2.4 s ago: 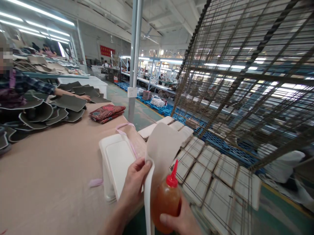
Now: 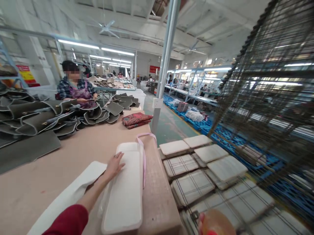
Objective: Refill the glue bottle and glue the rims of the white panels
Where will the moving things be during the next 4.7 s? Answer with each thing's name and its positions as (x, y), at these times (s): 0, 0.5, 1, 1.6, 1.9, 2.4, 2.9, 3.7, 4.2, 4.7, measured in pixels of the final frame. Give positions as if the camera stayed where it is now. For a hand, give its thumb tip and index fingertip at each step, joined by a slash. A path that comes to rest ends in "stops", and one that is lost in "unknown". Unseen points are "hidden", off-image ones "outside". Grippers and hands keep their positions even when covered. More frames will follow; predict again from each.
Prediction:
amber glue bottle with red nozzle: hidden (213, 189) (205, 173) (196, 153) (211, 155) (215, 161) (214, 160) (219, 161) (220, 164) (222, 167)
white panel with raised rim: (125, 189) (125, 189) (127, 169) (136, 179) (143, 182) (143, 190) (142, 193) (144, 189) (144, 188) (142, 186)
left hand: (123, 165)/(124, 156) (126, 160)/(125, 151) (125, 149)/(124, 148) (155, 156)/(153, 166) (170, 170)/(165, 175) (176, 184)/(176, 186) (177, 185)/(176, 187) (171, 170)/(166, 173) (169, 164)/(167, 169) (168, 160)/(166, 165)

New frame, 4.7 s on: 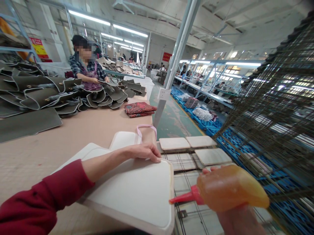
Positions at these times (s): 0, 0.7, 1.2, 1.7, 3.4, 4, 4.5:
amber glue bottle with red nozzle: (230, 189) (231, 192) (230, 191) (229, 190) (204, 182) (199, 184) hidden
white panel with raised rim: (127, 187) (126, 181) (125, 184) (129, 184) (131, 180) (135, 177) (138, 174)
left hand: (162, 164)/(159, 168) (157, 156)/(152, 159) (155, 148)/(154, 150) (152, 146)/(149, 147) (151, 137)/(147, 139) (150, 134)/(146, 136) (149, 132)/(147, 133)
right hand: (240, 201)/(226, 174) (247, 200)/(228, 175) unknown

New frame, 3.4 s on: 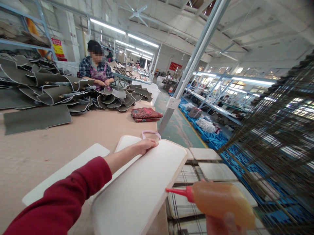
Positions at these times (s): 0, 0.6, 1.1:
amber glue bottle with red nozzle: (221, 202) (214, 202) hidden
white panel with raised rim: (140, 188) (143, 185) (145, 182)
left hand: (162, 146)/(157, 146) (161, 142)/(156, 143) (158, 140)/(157, 140)

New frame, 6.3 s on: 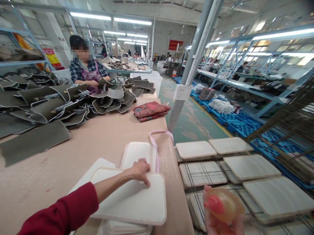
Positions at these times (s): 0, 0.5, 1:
amber glue bottle with red nozzle: hidden (230, 206) outside
white panel with raised rim: (128, 196) (125, 191) (119, 217)
left hand: (148, 188)/(149, 173) (150, 179)/(153, 172) (151, 209)/(163, 199)

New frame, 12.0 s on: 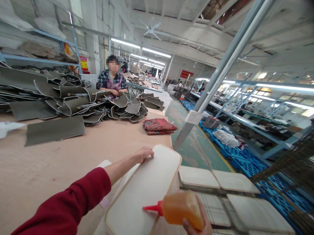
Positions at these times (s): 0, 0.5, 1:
amber glue bottle with red nozzle: (181, 209) (181, 209) (190, 217)
left hand: (154, 158)/(156, 155) (158, 158)/(163, 155) (161, 156)/(166, 153)
right hand: (189, 210)/(196, 192) (192, 209)/(198, 189) (203, 219)/(207, 192)

